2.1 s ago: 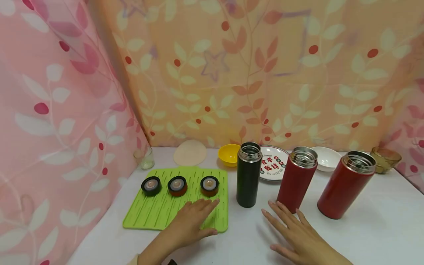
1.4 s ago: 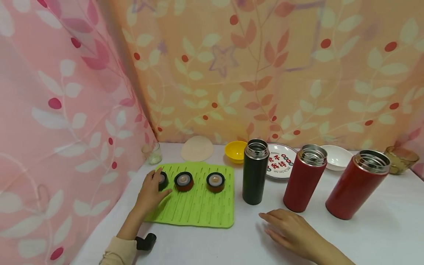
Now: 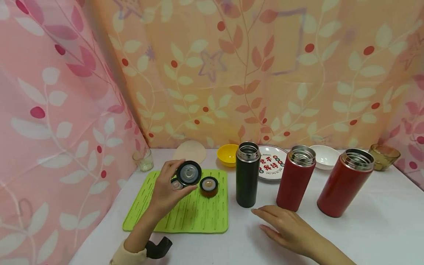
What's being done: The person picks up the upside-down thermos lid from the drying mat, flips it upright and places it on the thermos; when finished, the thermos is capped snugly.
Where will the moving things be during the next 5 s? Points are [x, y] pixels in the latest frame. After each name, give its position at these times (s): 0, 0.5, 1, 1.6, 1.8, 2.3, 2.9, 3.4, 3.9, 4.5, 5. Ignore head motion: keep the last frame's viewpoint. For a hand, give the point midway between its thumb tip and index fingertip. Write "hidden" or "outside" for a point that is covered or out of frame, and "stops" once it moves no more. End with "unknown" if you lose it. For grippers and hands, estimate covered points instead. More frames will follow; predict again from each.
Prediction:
black thermos lid: [189, 173] [224, 188] [242, 194] [244, 192] [243, 187] [248, 192] [246, 186] [243, 175] [241, 143] [247, 144] [248, 144]
left hand: [190, 175] [225, 190] [242, 196] [235, 188] [235, 190] [240, 195] [242, 187] [239, 174] [237, 141] [244, 140] [245, 141]
right hand: [254, 223] [251, 198] [251, 190] [253, 190] [255, 182] [253, 187] [252, 190] [259, 180] [256, 169] [251, 167] [251, 167]

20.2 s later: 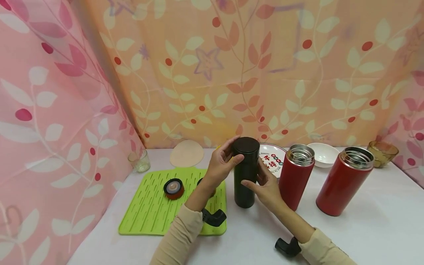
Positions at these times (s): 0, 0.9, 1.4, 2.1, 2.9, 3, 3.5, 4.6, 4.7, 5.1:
left hand: [241, 145] [242, 146] [245, 146] [244, 146] [245, 146] [245, 146] [239, 145] [172, 183] stops

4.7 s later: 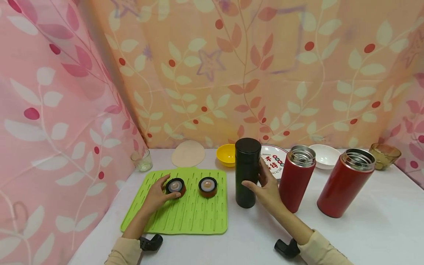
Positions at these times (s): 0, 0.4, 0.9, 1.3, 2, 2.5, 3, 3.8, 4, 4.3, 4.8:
red thermos lid with steel top: [176, 188] [176, 187] [198, 180] [214, 183] [242, 188] [243, 187] [244, 186] [255, 186] [258, 187] [262, 186] [263, 171]
left hand: [174, 184] [175, 185] [196, 180] [216, 183] [243, 189] [237, 179] [238, 182] [249, 183] [252, 184] [256, 183] [258, 167]
right hand: [251, 168] [252, 168] [256, 172] [259, 181] [251, 182] [252, 185] [253, 180] [259, 191] [262, 193] [271, 190] [310, 169]

